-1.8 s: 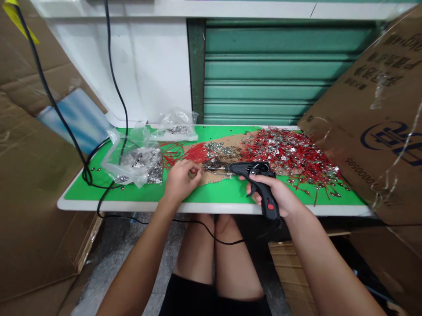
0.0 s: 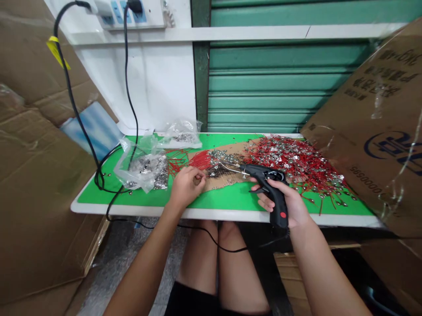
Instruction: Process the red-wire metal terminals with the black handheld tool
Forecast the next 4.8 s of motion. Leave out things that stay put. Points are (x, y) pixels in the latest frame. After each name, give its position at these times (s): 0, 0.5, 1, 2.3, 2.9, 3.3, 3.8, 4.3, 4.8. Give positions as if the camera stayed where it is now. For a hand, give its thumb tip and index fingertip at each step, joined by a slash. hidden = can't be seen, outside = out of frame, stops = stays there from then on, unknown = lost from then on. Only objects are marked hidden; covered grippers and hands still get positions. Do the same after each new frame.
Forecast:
black soldering gun: (271, 185) (274, 185) (279, 184) (285, 187) stops
right hand: (264, 179)/(251, 179) (270, 179)/(259, 178) (280, 180)/(267, 177) (290, 182)/(279, 177) (288, 181)/(278, 177) (288, 181)/(279, 176) (291, 181)/(279, 175) (291, 181)/(278, 175) (289, 180)/(274, 175)

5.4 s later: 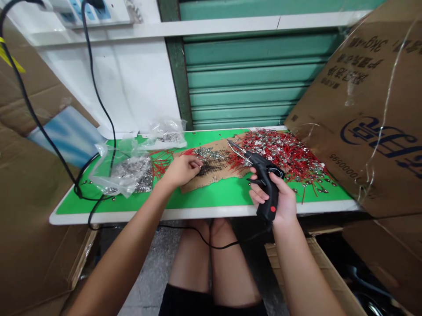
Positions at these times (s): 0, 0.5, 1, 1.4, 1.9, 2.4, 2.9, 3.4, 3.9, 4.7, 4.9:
black soldering gun: (266, 176) (265, 176) (264, 176) (261, 176) (254, 177) (244, 178) stops
short red wire: hidden hidden hidden (183, 158) (192, 173) (192, 176) stops
left hand: (197, 169)/(202, 168) (201, 171)/(202, 171) (187, 164)/(186, 160) (181, 161)/(183, 161) (189, 179)/(190, 181) stops
right hand: (268, 173)/(252, 170) (268, 173)/(257, 169) (268, 173)/(255, 170) (265, 172)/(253, 170) (251, 175)/(242, 174) (237, 175)/(230, 181) (232, 177)/(227, 185) (231, 179)/(226, 181) stops

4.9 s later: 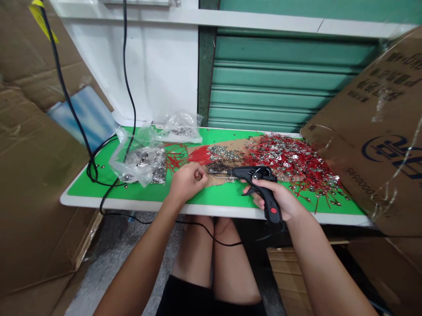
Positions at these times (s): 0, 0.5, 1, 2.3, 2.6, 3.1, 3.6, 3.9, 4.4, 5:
black soldering gun: (262, 183) (263, 183) (263, 182) (273, 181) (280, 180) (289, 179) (286, 177) (287, 177) (285, 178) (283, 179)
short red wire: (206, 174) (207, 174) (207, 174) (208, 173) (207, 172) (259, 162) hidden hidden hidden hidden
left hand: (202, 176)/(201, 177) (202, 176)/(202, 177) (203, 176)/(202, 177) (203, 176)/(203, 178) (204, 175)/(203, 176) (255, 165)/(254, 160) (232, 155)/(229, 155) (229, 151)/(228, 153) (208, 167)/(210, 168) (198, 157)/(198, 158)
right hand: (251, 180)/(243, 182) (251, 180)/(243, 181) (251, 180)/(243, 182) (272, 175)/(260, 174) (281, 176)/(270, 172) (293, 177)/(281, 169) (289, 174)/(277, 168) (288, 174)/(279, 167) (287, 175)/(278, 168) (285, 176)/(275, 169)

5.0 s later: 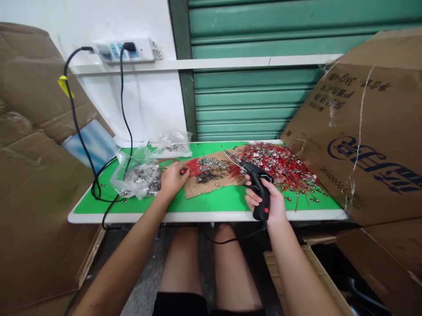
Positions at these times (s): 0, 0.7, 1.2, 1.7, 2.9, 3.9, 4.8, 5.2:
black soldering gun: (258, 182) (254, 184) (254, 184) (243, 185) stops
short red wire: hidden (181, 163) (193, 180) (192, 184) stops
left hand: (188, 170)/(188, 171) (181, 163)/(183, 168) (192, 182)/(190, 184) (188, 185)/(188, 187) stops
right hand: (259, 179)/(251, 174) (255, 180)/(246, 175) (254, 180)/(245, 177) (236, 182)/(230, 185) (230, 185)/(225, 187) stops

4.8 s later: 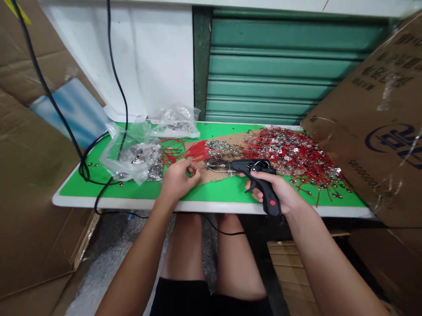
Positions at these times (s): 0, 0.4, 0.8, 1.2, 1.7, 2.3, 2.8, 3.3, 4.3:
black soldering gun: (262, 176) (262, 176) (268, 175) (271, 173) (274, 171) (289, 172) (290, 172) (289, 172) (284, 172)
left hand: (196, 171)/(195, 173) (196, 172)/(195, 173) (196, 172)/(196, 173) (196, 172)/(195, 173) (197, 171)/(196, 173) (223, 150)/(221, 153) (222, 147)/(222, 147) (219, 143)/(217, 147) (213, 165)/(213, 165)
right hand: (250, 173)/(241, 174) (250, 173)/(241, 175) (259, 171)/(247, 172) (267, 168)/(255, 167) (270, 167)/(258, 165) (294, 170)/(282, 163) (294, 169)/(283, 162) (293, 168)/(281, 162) (288, 169)/(278, 162)

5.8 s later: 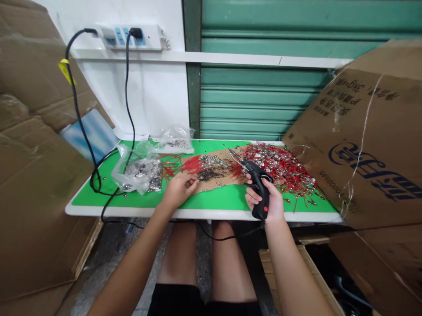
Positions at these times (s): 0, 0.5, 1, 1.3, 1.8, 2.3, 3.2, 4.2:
black soldering gun: (257, 182) (242, 186) stops
right hand: (259, 179)/(251, 174) (235, 184)/(230, 190) (233, 185)/(229, 192) (232, 185)/(228, 190) (232, 185)/(228, 187) (232, 185)/(233, 196) (235, 183)/(228, 185) (234, 183)/(227, 185)

